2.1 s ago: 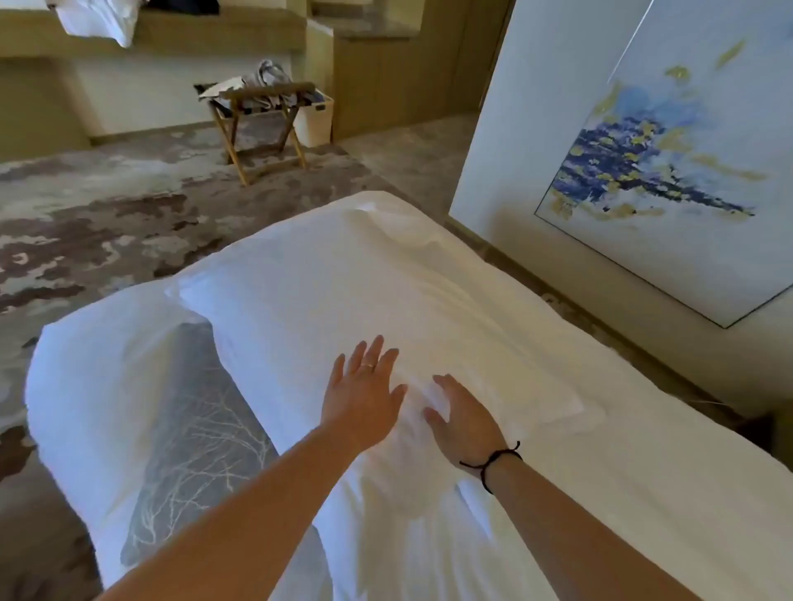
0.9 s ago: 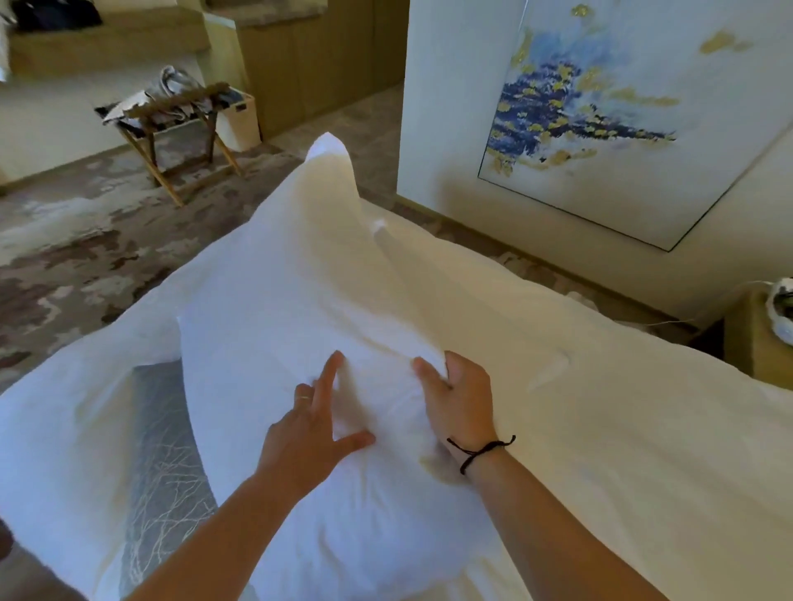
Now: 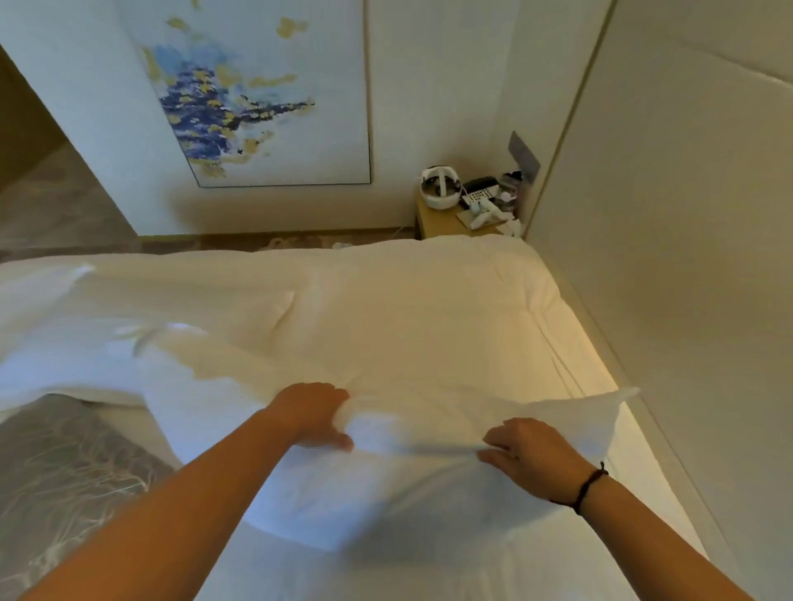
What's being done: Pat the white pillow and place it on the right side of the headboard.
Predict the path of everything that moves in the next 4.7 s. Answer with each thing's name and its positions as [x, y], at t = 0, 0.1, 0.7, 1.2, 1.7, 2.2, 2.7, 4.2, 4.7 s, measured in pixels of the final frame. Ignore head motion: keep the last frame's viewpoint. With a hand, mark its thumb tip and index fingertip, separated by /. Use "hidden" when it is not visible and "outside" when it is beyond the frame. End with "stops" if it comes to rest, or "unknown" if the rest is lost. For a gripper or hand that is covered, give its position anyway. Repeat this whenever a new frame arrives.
large white pillow: [384, 452] [393, 456] [368, 456] [491, 393] [686, 354] [679, 371] [578, 365] stops
smaller white pillow: [136, 316] [136, 316] [136, 316] [136, 316] [136, 316] [136, 316] [136, 316] [116, 352] [111, 377]
left hand: [353, 445]/[347, 396] [351, 433]/[342, 408] [335, 395]/[328, 400] [469, 278]/[466, 284] [670, 376]/[641, 330] [641, 424]/[619, 394] [423, 409]/[424, 422] [140, 459]/[109, 448] [160, 429]/[140, 421]
right hand: [475, 447]/[495, 456] [471, 451]/[485, 458] [447, 429]/[459, 432] [585, 362]/[597, 384] [720, 375]/[739, 364] [698, 421]/[723, 398] [484, 419]/[482, 402] [217, 386]/[207, 387] [205, 434]/[203, 437]

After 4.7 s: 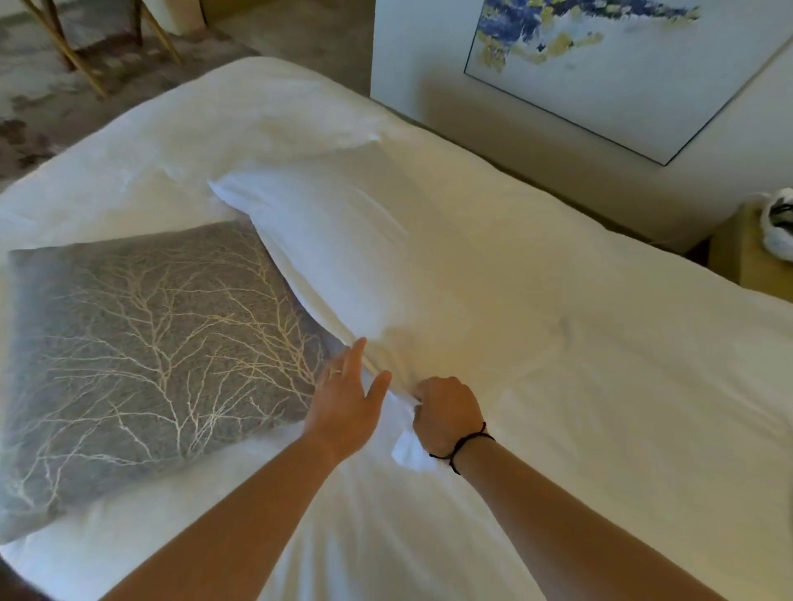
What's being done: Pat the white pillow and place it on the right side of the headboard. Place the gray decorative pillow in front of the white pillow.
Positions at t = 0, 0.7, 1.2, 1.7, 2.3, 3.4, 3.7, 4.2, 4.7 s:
smaller white pillow: [390, 273] [418, 414] [391, 372] [420, 434] [643, 600] outside outside outside outside
left hand: [386, 370]/[361, 335] [497, 464]/[488, 412] [469, 422]/[450, 381] [504, 502]/[469, 391] outside outside outside outside [217, 516]/[207, 468]
right hand: [425, 408]/[421, 411] [509, 488]/[517, 473] [526, 401]/[532, 420] [586, 446]/[628, 478] outside outside outside outside [352, 497]/[364, 467]

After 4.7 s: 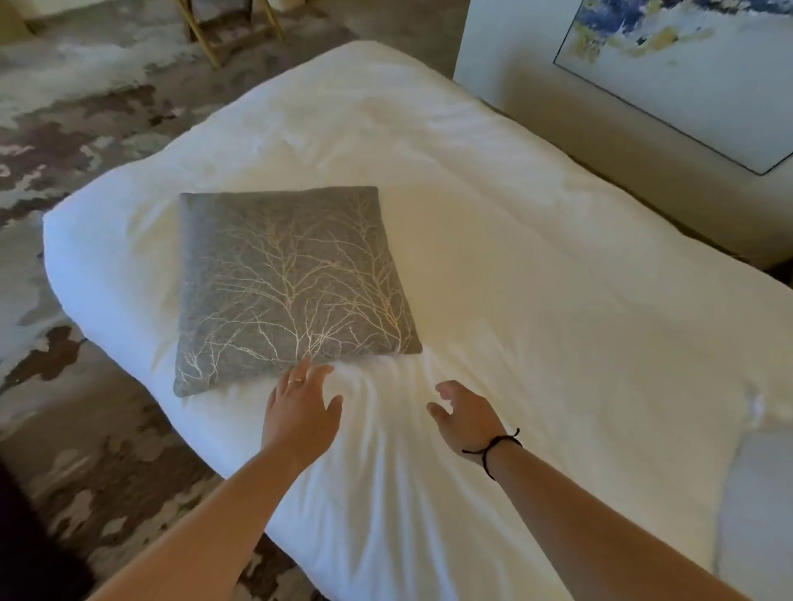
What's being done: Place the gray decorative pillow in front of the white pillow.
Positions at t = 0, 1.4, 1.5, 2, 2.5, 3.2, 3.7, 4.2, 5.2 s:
smaller white pillow: [762, 508] [762, 508] [762, 508] [762, 508] [762, 508] outside outside outside outside
gray branch-patterned pillow: [291, 285] [572, 337] [707, 382] outside outside outside outside outside outside
left hand: [337, 394]/[329, 363] [582, 497]/[560, 354] [728, 574]/[689, 394] outside outside outside outside outside outside
right hand: [431, 403]/[438, 387] [669, 419]/[702, 453] outside outside outside outside unknown

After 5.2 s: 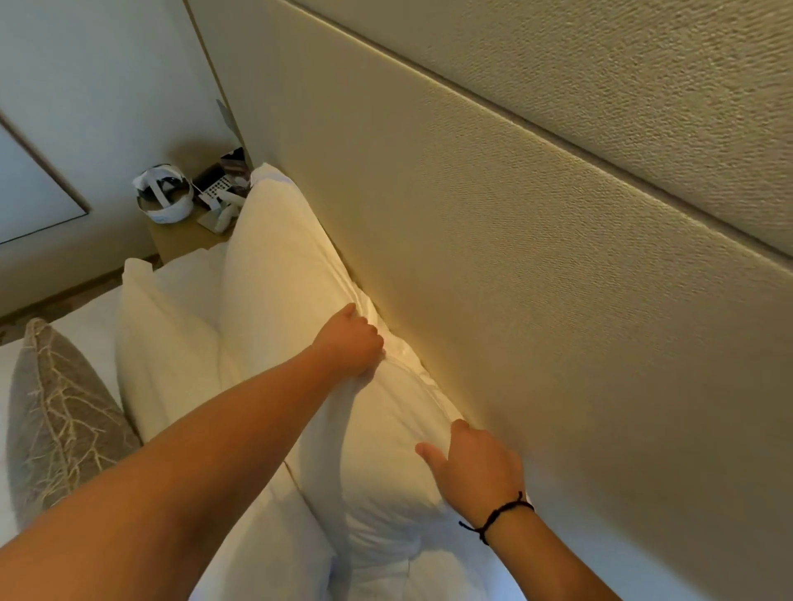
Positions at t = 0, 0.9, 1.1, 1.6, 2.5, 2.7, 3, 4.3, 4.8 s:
large white pillow: [341, 384] [341, 399] [341, 398] [350, 410] [348, 399] [333, 390] [316, 361] [283, 280] [280, 280]
left hand: [368, 347]/[364, 348] [347, 307]/[356, 302] [349, 315]/[358, 315] [425, 401]/[435, 390] [392, 323]/[385, 316] [372, 308]/[366, 312] [330, 275]/[332, 272] [246, 138]/[247, 132] [252, 153]/[251, 159]
right hand: [418, 437]/[455, 443] [441, 437]/[453, 452] [441, 442]/[455, 454] [483, 500]/[492, 491] [550, 492]/[535, 516] [435, 381]/[421, 367] [342, 305]/[331, 301] [287, 248]/[302, 247] [282, 253]/[299, 250]

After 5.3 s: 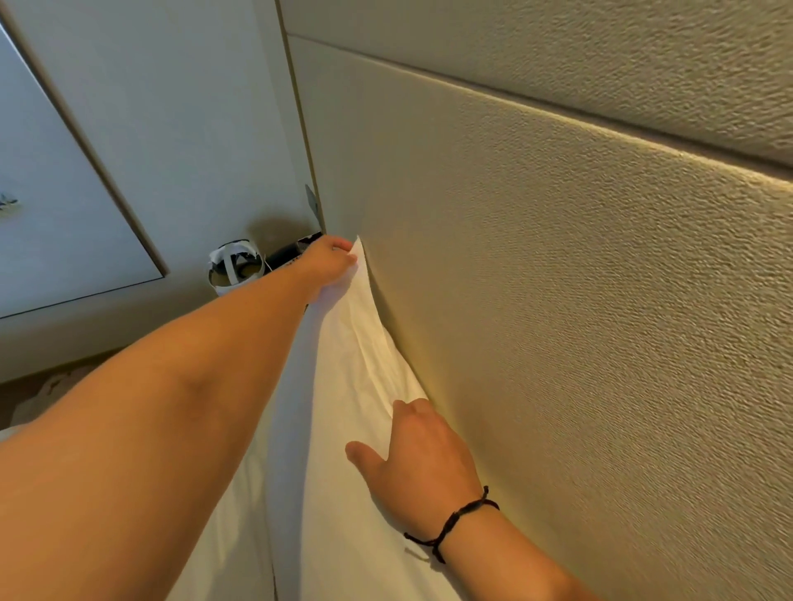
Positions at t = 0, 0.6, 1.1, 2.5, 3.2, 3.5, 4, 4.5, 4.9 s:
large white pillow: [347, 446] [355, 455] [405, 577] outside stops
smaller white pillow: [229, 527] [229, 527] [229, 527] outside outside outside outside outside outside
left hand: [351, 255]/[348, 250] [359, 313]/[368, 310] [405, 447]/[407, 443] outside outside outside outside outside/[248, 593] [202, 498]/[204, 478]
right hand: [348, 434]/[387, 416] [379, 422]/[399, 427] outside outside outside unknown

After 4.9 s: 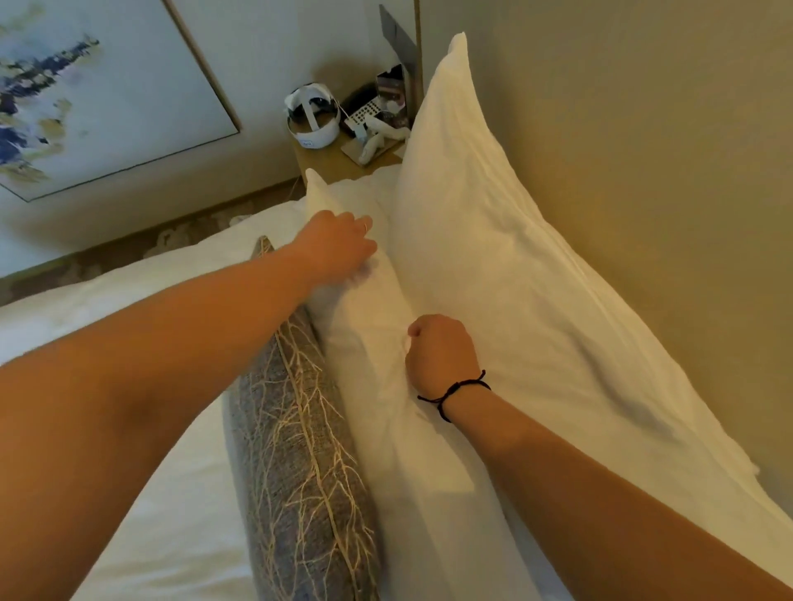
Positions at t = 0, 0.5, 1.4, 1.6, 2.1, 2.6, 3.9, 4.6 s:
large white pillow: [551, 341] [551, 341] [551, 341] [551, 341] [551, 341] [551, 341] [629, 451] [733, 548]
smaller white pillow: [403, 415] [395, 397] [437, 360] [437, 360] [437, 360] [451, 440] [466, 517] [466, 517]
gray branch-patterned pillow: [297, 452] [297, 452] [257, 467] [292, 443] [306, 440] [268, 507] [328, 575] outside
left hand: [367, 259]/[361, 251] [371, 243]/[374, 227] [247, 433]/[237, 418] [281, 398]/[276, 386] [299, 398]/[283, 385] [408, 505]/[331, 437] [453, 557]/[361, 489] outside
right hand: [427, 341]/[416, 336] [428, 360]/[419, 367] [286, 474]/[279, 403] [318, 436]/[315, 376] [344, 429]/[344, 371] outside outside outside

